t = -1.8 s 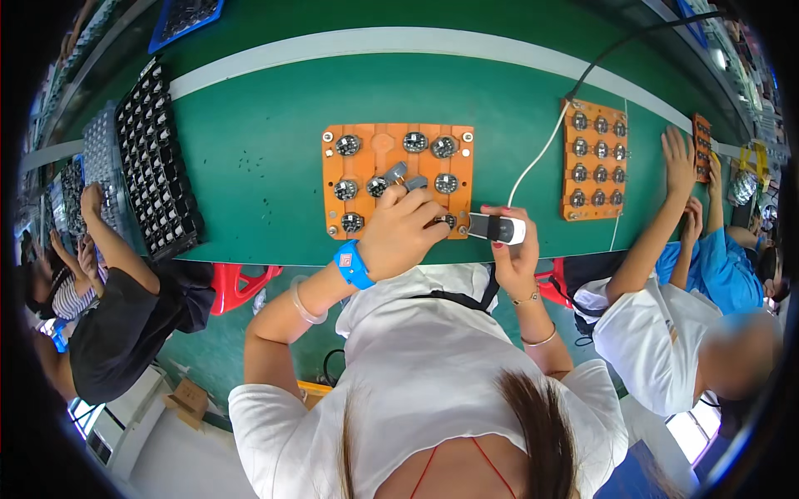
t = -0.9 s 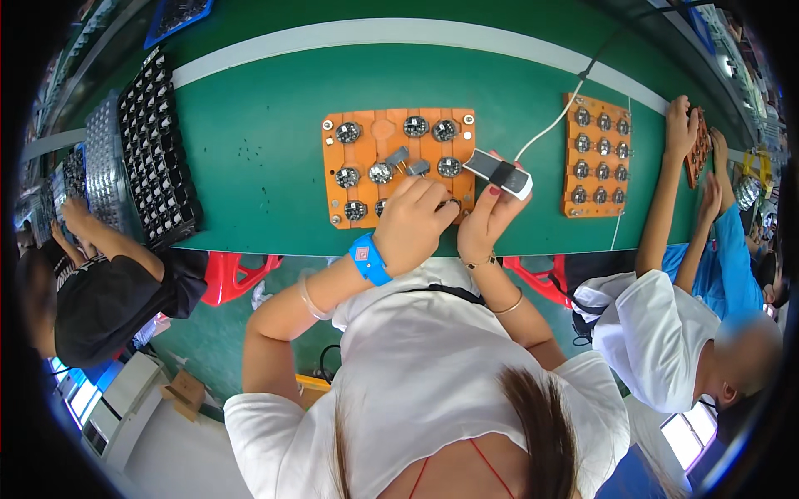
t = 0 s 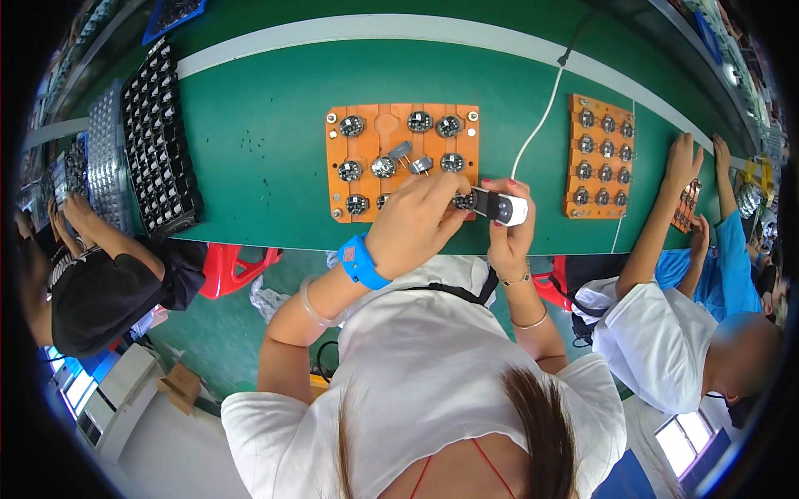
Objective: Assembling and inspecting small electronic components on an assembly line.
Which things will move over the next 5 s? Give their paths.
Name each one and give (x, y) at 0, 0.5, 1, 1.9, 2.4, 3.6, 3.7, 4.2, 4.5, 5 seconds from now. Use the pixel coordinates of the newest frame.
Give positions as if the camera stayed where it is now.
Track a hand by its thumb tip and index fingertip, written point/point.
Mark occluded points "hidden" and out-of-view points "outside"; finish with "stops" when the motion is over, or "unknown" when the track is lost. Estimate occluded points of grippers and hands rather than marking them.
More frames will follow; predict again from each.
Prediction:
white corded tester with black tape: (499, 207) (538, 192) (496, 181) (506, 191) (449, 213) (379, 230) (381, 230) (637, 174) (641, 173) (620, 190)
orange component tray: (402, 161) (402, 161) (402, 161) (402, 161) (402, 161) (402, 161) (402, 161) (401, 163) (413, 135) (453, 14)
round black circuit module: (463, 200) (453, 199) (451, 203) (451, 203) hidden hidden hidden (450, 202) (461, 178) (499, 44)
round black circuit module: hidden hidden (423, 204) (421, 202) (421, 203) hidden hidden (418, 202) (432, 176) (472, 38)
round black circuit module: (383, 201) hidden hidden hidden (395, 206) hidden hidden (387, 203) (403, 178) (445, 35)
round black circuit module: (357, 203) (357, 203) (357, 203) hidden hidden (369, 215) (369, 215) (352, 204) (365, 178) (417, 33)
left hand: (463, 207)/(461, 191) (449, 210)/(452, 185) (421, 215)/(415, 212) (420, 223)/(415, 200) (400, 225)/(395, 216) (380, 231)/(375, 212) (382, 230)/(375, 210) (372, 231)/(352, 184) (392, 200)/(351, 135) (432, 62)/outside
right hand: (490, 214)/(503, 180) (537, 204)/(549, 173) (492, 191)/(508, 164) (515, 205)/(527, 165) (454, 221)/(464, 184) (407, 230)/(399, 198) (408, 229)/(401, 198) (626, 187)/(644, 183) (632, 181)/(647, 182) (604, 198)/(616, 192)

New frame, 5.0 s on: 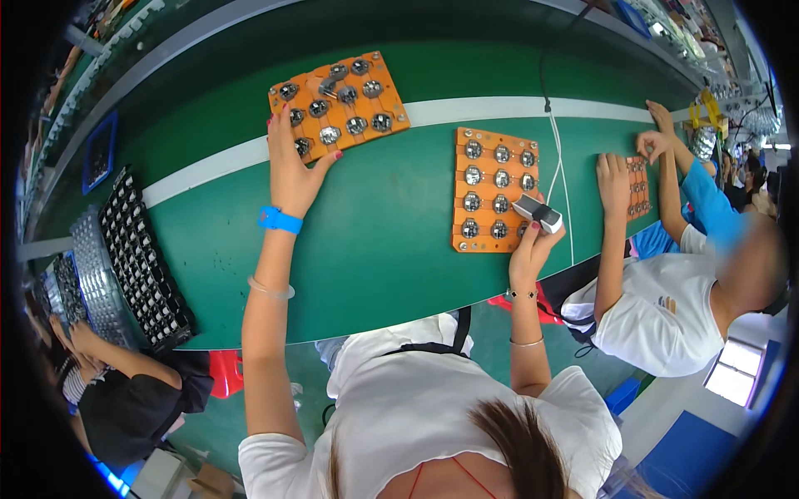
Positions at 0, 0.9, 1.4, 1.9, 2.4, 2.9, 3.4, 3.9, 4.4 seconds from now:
white corded tester with black tape: (538, 213) (435, 306) (346, 239) (379, 198) stops
orange component tray: (337, 106) (368, 94) stops
round black circuit module: (381, 122) (413, 91) stops
round black circuit module: (356, 126) (390, 102) stops
round black circuit module: (330, 135) (366, 112) stops
round black circuit module: (301, 147) (341, 126) stops
round black circuit module: (527, 158) (527, 158) (527, 158) (540, 152) (553, 152) hidden hidden hidden hidden
round black circuit module: (473, 148) (473, 148) (473, 148) (473, 148) (473, 148) (505, 143) (591, 160) (632, 157) hidden
round black circuit module: (527, 182) (527, 182) (527, 182) (527, 182) (527, 182) (527, 182) (527, 182) (527, 182) (566, 178)
left hand: (337, 153)/(289, 105) (458, 259)/(451, 189) (463, 260)/(456, 191) (475, 256)/(467, 197) (492, 255)/(485, 195) (498, 256)/(493, 197) unknown
right hand: (537, 219)/(550, 208) (410, 316)/(427, 297) (348, 256)/(341, 224) (531, 154)/(535, 135) (557, 147)/(555, 132) (506, 144)/(517, 147) (591, 168)/(587, 178) (628, 175)/(616, 170) (574, 175)/(582, 182)

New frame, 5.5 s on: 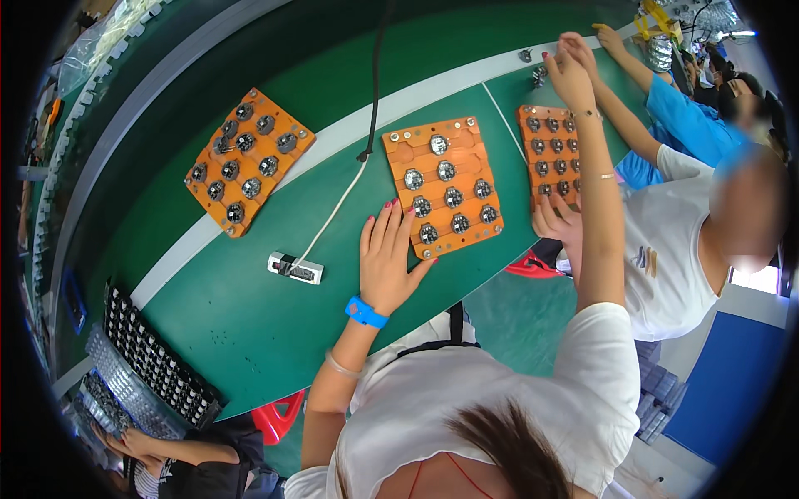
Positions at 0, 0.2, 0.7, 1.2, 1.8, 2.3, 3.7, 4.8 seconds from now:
white corded tester with black tape: (295, 267) (295, 267) (295, 267) (279, 278) (340, 308) (438, 213) (417, 213) (415, 241)
orange component tray: (248, 160) (248, 160) (248, 160) (248, 160) (248, 160) (241, 167) (129, 299) (129, 299)
orange component tray: (443, 186) (443, 186) (447, 194) (419, 233) (345, 301) (332, 315) stops
round black circuit module: (438, 145) (438, 145) (442, 148) (430, 190) (380, 262) stops
round black circuit module: (413, 178) (413, 178) (415, 181) (393, 216) (355, 251) (323, 281) stops
round black circuit module: (421, 206) (421, 206) (421, 210) (389, 246) (341, 284) (295, 318) stops
round black circuit module: (427, 233) (427, 233) (425, 233) (387, 265) (312, 310) stops
round black circuit module: (458, 223) (458, 223) (458, 227) (420, 269) (376, 303) (344, 327) stops
round black circuit module: (453, 197) (453, 197) (453, 200) (423, 241) (356, 274) (311, 295) stops
round black circuit module: (446, 171) (446, 171) (448, 177) (426, 221) (364, 277) (316, 320) stops
round black circuit module: (482, 188) (482, 188) (484, 196) (455, 248) (381, 299) (329, 333) stops
round black circuit module: (488, 213) (488, 213) (487, 221) (450, 272) (367, 312) (312, 334) stops
left hand: (430, 258)/(409, 211) (430, 258)/(410, 209) (368, 273)/(338, 244) (307, 274)/(243, 256) (386, 298)/(334, 271) (264, 206)/(195, 187) (306, 299)/(269, 277) (360, 301)/(346, 292)
right hand: (543, 55)/(554, 60) (532, 91)/(531, 89) (471, 117)/(454, 109) (473, 170)/(458, 161) (395, 302)/(390, 266) (456, 225)/(461, 194) (432, 218)/(431, 187) (425, 242)/(411, 210)

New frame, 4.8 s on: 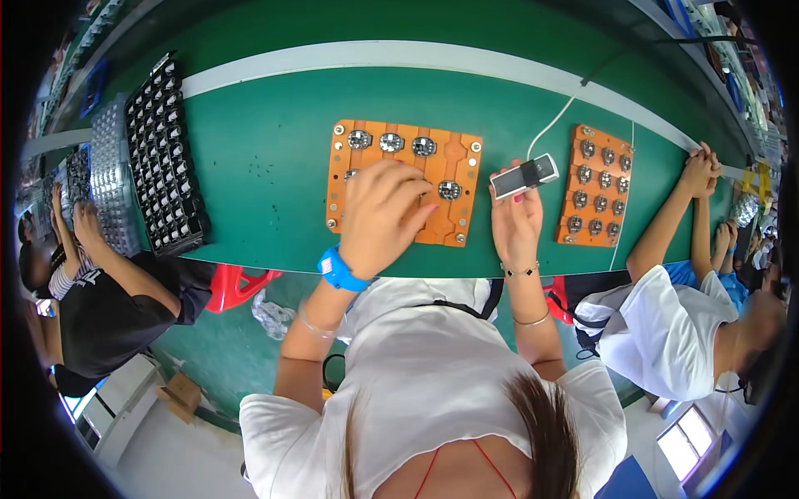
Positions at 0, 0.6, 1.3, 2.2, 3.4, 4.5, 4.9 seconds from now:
white corded tester with black tape: (523, 176) (489, 201) (473, 155) (452, 143) (415, 139) (414, 187) (410, 188)
round black circuit module: (448, 190) (457, 191) (405, 186) stops
round black circuit module: (360, 140) (360, 140) hidden hidden (346, 126) (353, 134) (353, 134)
round black circuit module: (389, 223) (389, 223) hidden hidden hidden (351, 172) (372, 181)
left hand: (424, 206)/(423, 186) (458, 206)/(459, 171) (417, 157)/(419, 125) (390, 154)/(387, 118) (353, 142)/(340, 99) (353, 191)/(344, 164) (375, 199)/(361, 165)
right hand: (515, 194)/(515, 163) (473, 208)/(480, 179) (462, 173)/(467, 148) (444, 160)/(446, 131) (410, 153)/(404, 122) (415, 194)/(406, 166) (407, 195)/(400, 165)

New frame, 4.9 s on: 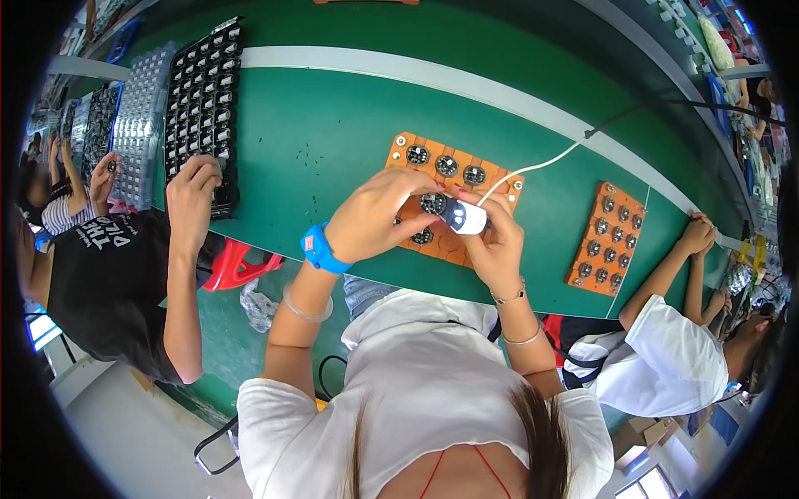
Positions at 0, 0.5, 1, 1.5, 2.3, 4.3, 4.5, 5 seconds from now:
white corded tester with black tape: (463, 217) (491, 218) (477, 220) (513, 221) (528, 227) (494, 255) (499, 252) (543, 237)
round black circuit module: (433, 203) hidden hidden hidden hidden (408, 190) stops
round black circuit module: hidden (433, 202) (450, 210) hidden hidden (436, 202) stops
round black circuit module: (422, 236) (422, 236) (422, 236) hidden hidden (458, 273) (463, 269) (455, 239)
left hand: (434, 221)/(433, 186) (427, 217)/(432, 192) (437, 220)/(442, 195) (456, 225)/(471, 199) (455, 230)/(463, 204) (451, 300)/(459, 281) (452, 300)/(462, 285) (432, 270)/(447, 266)
right hand: (458, 223)/(460, 194) (483, 226)/(489, 201) (472, 228)/(476, 202) (501, 231)/(511, 208) (509, 239)/(522, 217) (480, 280)/(488, 242) (492, 273)/(494, 237) (532, 257)/(539, 225)

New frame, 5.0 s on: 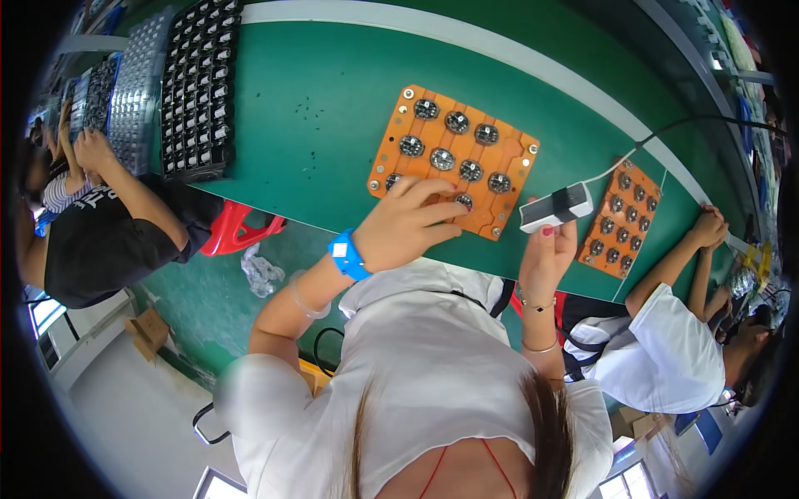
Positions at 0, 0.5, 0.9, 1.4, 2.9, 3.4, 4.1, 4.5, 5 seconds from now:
white corded tester with black tape: (556, 207) (497, 214) (481, 212) (532, 202) (664, 252) (641, 268) (637, 277) (627, 260) (611, 176)
orange component tray: (453, 161) (453, 161) (453, 161) (453, 161) (477, 111) outside (514, 13) outside outside
orange component tray: (619, 221) (619, 221) (619, 221) (619, 221) (619, 221) (619, 221) (613, 238) (603, 224) (546, 201)
round black circuit module: (499, 182) (499, 182) (499, 182) (499, 182) (515, 126) (557, 4) hidden hidden hidden
round black circuit module: (486, 133) (486, 133) (486, 133) (486, 133) (502, 81) outside hidden hidden hidden
round black circuit module: (457, 122) (457, 122) (457, 122) (457, 122) (471, 71) outside hidden hidden hidden
round black circuit module: (426, 110) (426, 110) (426, 110) (426, 110) (440, 62) hidden hidden hidden hidden
round black circuit module: (411, 146) (411, 146) (411, 146) (411, 146) (426, 95) hidden hidden hidden hidden
round black circuit module: (442, 158) (442, 158) (442, 158) (442, 158) (461, 107) outside hidden hidden hidden
round black circuit module: (471, 170) (471, 170) (471, 170) (471, 170) (487, 117) outside hidden hidden hidden
round black circuit module: (462, 202) (459, 207) (459, 207) (459, 207) (475, 152) (528, 14) hidden hidden hidden
round black circuit module: (393, 182) (397, 185) (444, 212) hidden (413, 139) hidden hidden hidden hidden
left hand: (436, 234)/(451, 231) (385, 206)/(404, 201) (440, 239)/(457, 215) (408, 219)/(417, 208) (445, 174)/(428, 95) (502, 19)/outside (530, 37)/outside outside (576, 129)/(589, 119)
right hand: (544, 227)/(552, 194) (477, 236)/(494, 208) (465, 230)/(479, 196) (518, 219)/(532, 189) (649, 247)/(657, 243) (631, 266)/(634, 266) (628, 271)/(632, 271) (618, 257)/(625, 258) (604, 187)/(612, 173)

